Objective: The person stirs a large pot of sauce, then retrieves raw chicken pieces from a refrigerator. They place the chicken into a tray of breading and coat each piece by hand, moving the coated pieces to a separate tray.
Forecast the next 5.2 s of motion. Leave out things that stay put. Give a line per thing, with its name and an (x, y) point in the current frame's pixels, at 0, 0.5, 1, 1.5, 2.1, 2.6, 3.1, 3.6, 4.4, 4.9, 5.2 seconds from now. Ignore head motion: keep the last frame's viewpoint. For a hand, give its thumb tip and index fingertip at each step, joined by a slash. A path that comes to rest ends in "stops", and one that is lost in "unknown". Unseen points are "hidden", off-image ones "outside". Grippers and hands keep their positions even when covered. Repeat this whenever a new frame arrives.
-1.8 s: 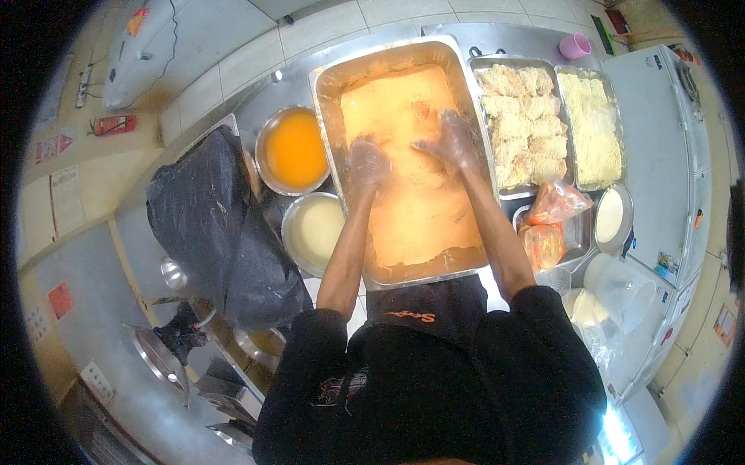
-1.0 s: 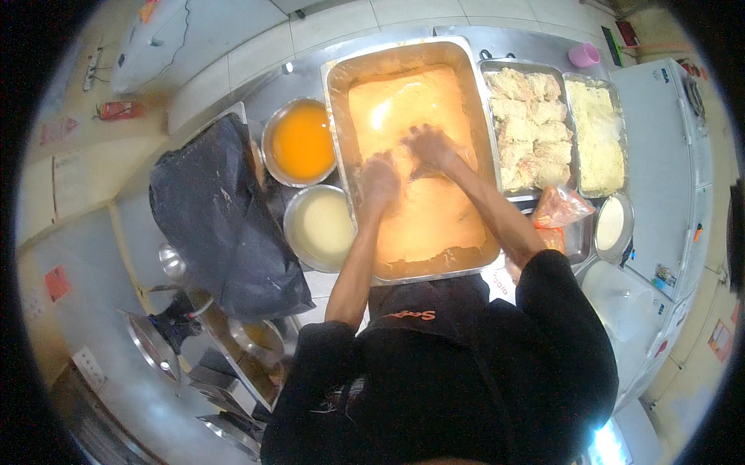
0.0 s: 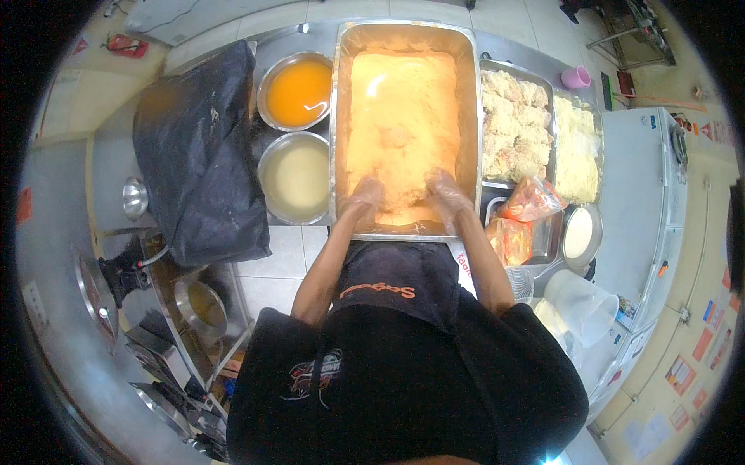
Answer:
breaded chicken piece: (396, 137) (394, 152) (392, 171) (389, 179) (378, 165) (378, 165) (378, 165) (378, 165) (386, 174) (383, 185) (382, 191)
left hand: (385, 198)/(382, 200) (378, 144)/(386, 125) (375, 164)/(374, 152) (374, 178)/(368, 171) (384, 195)/(377, 192) (381, 171)/(377, 156) (379, 171)/(379, 153) (364, 149)/(368, 139) (380, 181)/(372, 161) (382, 201)/(377, 202) (377, 173)/(365, 157)
right hand: (421, 192)/(424, 194) (419, 147)/(419, 131) (411, 154)/(412, 148) (391, 177)/(403, 168) (414, 193)/(421, 167) (416, 173)/(414, 158) (397, 179)/(398, 156) (397, 143)/(408, 115) (404, 173)/(416, 152) (411, 196)/(416, 185) (402, 168)/(416, 151)

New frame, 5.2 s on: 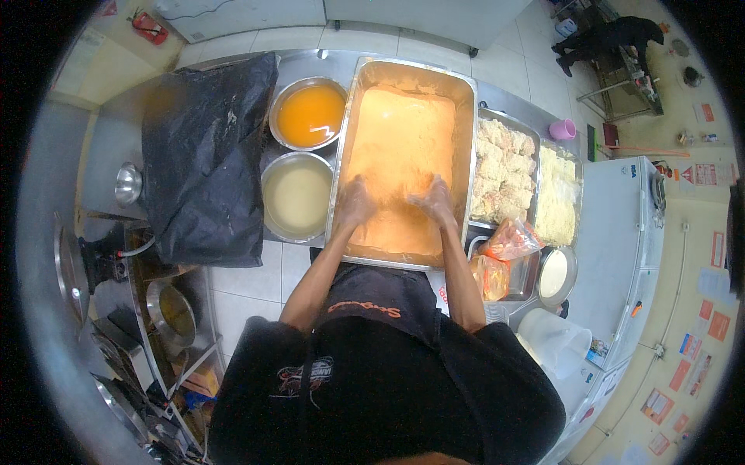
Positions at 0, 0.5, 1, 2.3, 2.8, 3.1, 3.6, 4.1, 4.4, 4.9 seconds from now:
left hand: (380, 198)/(370, 181) (387, 202)/(383, 193) (374, 196)/(377, 184) (384, 221)/(380, 219) (379, 196)/(376, 186) (373, 194)/(368, 189) (378, 187)/(371, 177) (366, 240)/(365, 223) (387, 221)/(385, 217) (376, 218)/(374, 216)
right hand: (403, 197)/(417, 183) (405, 214)/(405, 197) (395, 220)/(398, 185) (408, 228)/(410, 229) (387, 194)/(398, 176) (397, 204)/(401, 185) (388, 190)/(396, 170) (402, 240)/(409, 216) (402, 217)/(408, 205) (417, 213)/(416, 209)

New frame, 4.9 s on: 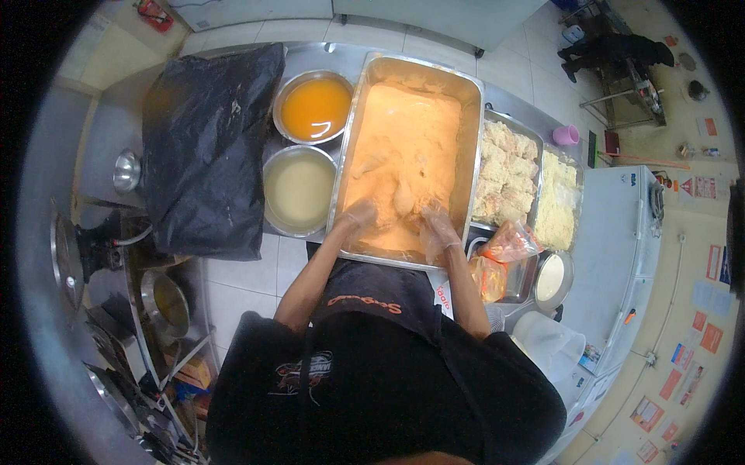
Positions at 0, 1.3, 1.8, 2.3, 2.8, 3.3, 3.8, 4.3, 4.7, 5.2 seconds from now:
breaded chicken drumstick: hidden hidden hidden hidden hidden hidden hidden (389, 170) (340, 146) (299, 128)
breaded chicken piece: (404, 200) hidden (394, 216) (396, 210) (397, 203) (399, 196) (412, 192) (419, 168) (309, 88) (311, 109)
left hand: (377, 217)/(375, 215) (381, 170)/(376, 161) (372, 227)/(368, 219) (375, 191)/(374, 182) (373, 198)/(372, 193) (365, 221)/(361, 217) (370, 208)/(365, 204) (380, 162)/(378, 160) (283, 107)/(284, 103) (297, 109)/(297, 107)
right hand: (419, 213)/(418, 209) (410, 169)/(412, 150) (393, 237)/(394, 206) (420, 206)/(430, 181) (421, 180)/(431, 169) (406, 213)/(406, 210) (419, 189)/(422, 186) (425, 155)/(428, 147) (315, 73)/(315, 72) (298, 93)/(300, 93)

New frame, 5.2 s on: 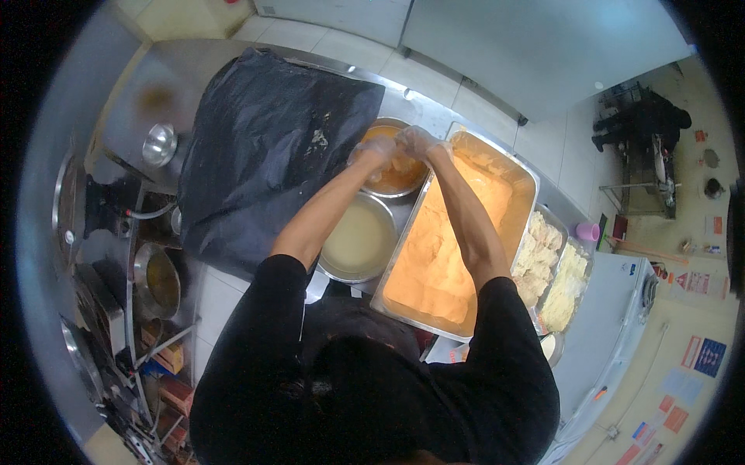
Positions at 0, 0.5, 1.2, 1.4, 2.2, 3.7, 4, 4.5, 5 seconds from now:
breaded chicken drumstick: (377, 170) (375, 137) (369, 152) (368, 153) (431, 179) (469, 237) (469, 237) hidden hidden
breaded chicken piece: (404, 163) (404, 164) (389, 175) (401, 169) (523, 217) (519, 280) stops
left hand: (386, 154)/(385, 151) (387, 142)/(391, 142) (375, 167)/(373, 170) (378, 162)/(377, 165) (443, 191)/(432, 184) (428, 280)/(424, 278) (432, 276)/(428, 273) (455, 236)/(457, 227) (453, 219)/(450, 215)
right hand: (399, 144)/(399, 143) (404, 146)/(406, 146) (394, 172)/(396, 169) (400, 158)/(403, 152) (523, 201)/(523, 189) (457, 296)/(455, 290) (457, 291)/(456, 287) (467, 256)/(484, 235) (454, 239)/(465, 214)

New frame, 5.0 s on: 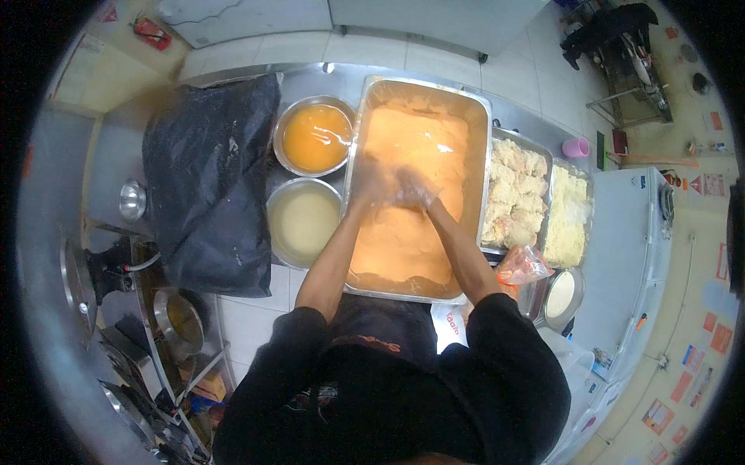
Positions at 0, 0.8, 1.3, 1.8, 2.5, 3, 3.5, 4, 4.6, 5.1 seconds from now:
breaded chicken piece: (409, 233) (409, 233) hidden hidden hidden hidden hidden hidden hidden (402, 215)
left hand: (381, 179)/(378, 176) (384, 251)/(381, 247) (386, 231)/(383, 227) (372, 213)/(371, 206) (380, 182)/(377, 180) (384, 250)/(383, 244) (382, 208)/(376, 200) (383, 253)/(381, 256) (378, 219)/(376, 212) (383, 190)/(383, 181)
right hand: (390, 200)/(396, 170) (431, 252)/(439, 246) (411, 239)/(418, 238) (392, 215)/(391, 188) (430, 184)/(429, 163) (402, 255)/(403, 231) (422, 212)/(432, 196) (422, 252)/(424, 250) (400, 223)/(393, 195) (416, 202)/(416, 177)

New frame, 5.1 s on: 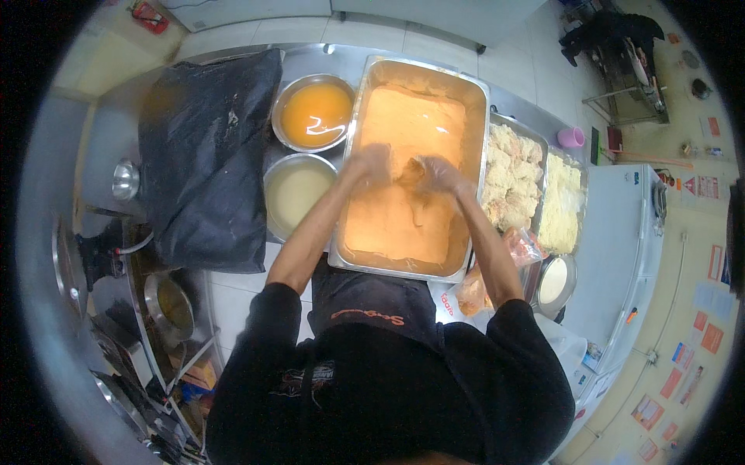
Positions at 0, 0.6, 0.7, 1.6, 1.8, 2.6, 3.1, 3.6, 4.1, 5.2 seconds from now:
breaded chicken piece: (412, 174) hidden hidden hidden hidden hidden (406, 198) (416, 147) hidden hidden
left hand: (385, 164)/(385, 155) (388, 222)/(388, 202) (382, 230)/(382, 210) (386, 226)/(383, 229) (394, 231)/(390, 230) (384, 177)/(384, 168) (387, 198)/(384, 196) (386, 144)/(387, 140) (391, 216)/(386, 205) (381, 231)/(381, 228)
right hand: (418, 176)/(418, 153) (408, 217)/(410, 193) (411, 221)/(410, 202) (425, 224)/(428, 214) (418, 233)/(423, 223) (424, 191)/(434, 181) (395, 201)/(403, 187) (418, 149)/(417, 131) (418, 218)/(423, 199) (423, 219)/(421, 223)

